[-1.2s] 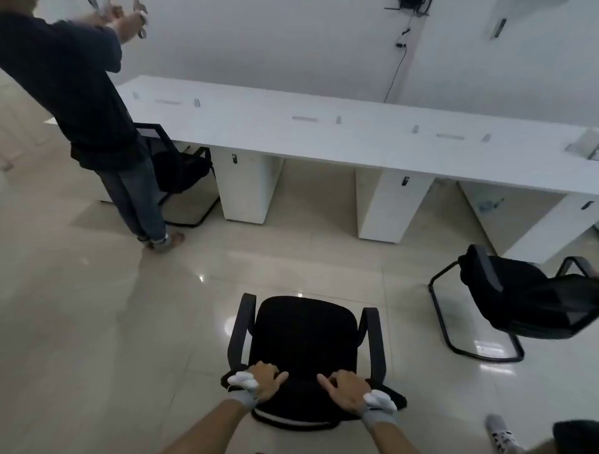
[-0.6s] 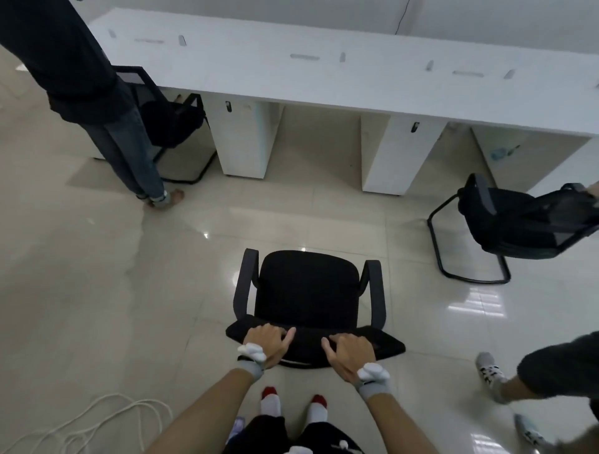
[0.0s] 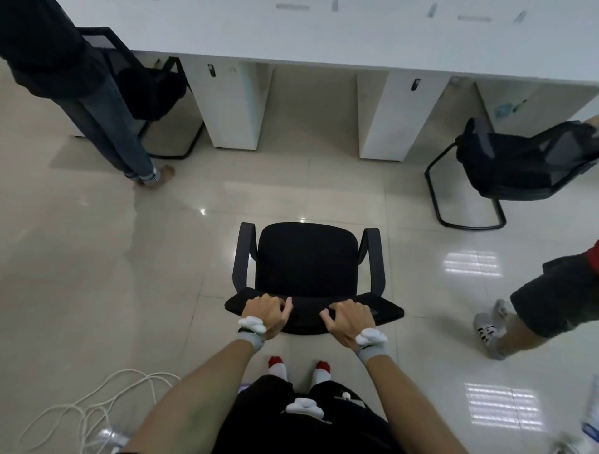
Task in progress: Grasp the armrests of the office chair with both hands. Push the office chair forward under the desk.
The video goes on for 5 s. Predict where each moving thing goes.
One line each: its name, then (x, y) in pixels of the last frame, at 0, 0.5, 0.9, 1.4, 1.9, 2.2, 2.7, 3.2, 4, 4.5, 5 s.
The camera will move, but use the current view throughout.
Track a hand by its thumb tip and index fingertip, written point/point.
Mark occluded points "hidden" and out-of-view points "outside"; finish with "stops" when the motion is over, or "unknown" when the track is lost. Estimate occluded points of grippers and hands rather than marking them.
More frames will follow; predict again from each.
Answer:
black office chair with armrests: (307, 270) (304, 242) (302, 215) (308, 174) (315, 141) (315, 125) (313, 95) (312, 69) (317, 42) (321, 35) (319, 34)
left hand: (289, 296)/(278, 312) (288, 263)/(278, 279) (289, 232)/(279, 249) (290, 190)/(282, 204) (296, 155)/(289, 169) (296, 137)/(289, 150) (296, 103)/(290, 116) (299, 77)/(293, 89) (307, 46)/(300, 57) (309, 35)/(302, 46) (306, 32)/(300, 42)
right hand: (326, 306)/(336, 314) (325, 272)/(334, 283) (323, 239)/(331, 250) (325, 194)/(333, 206) (329, 161)/(337, 173) (328, 143)/(336, 155) (324, 109)/(331, 121) (325, 82)/(330, 92) (331, 49)/(335, 60) (332, 38)/(337, 48) (330, 34)/(335, 44)

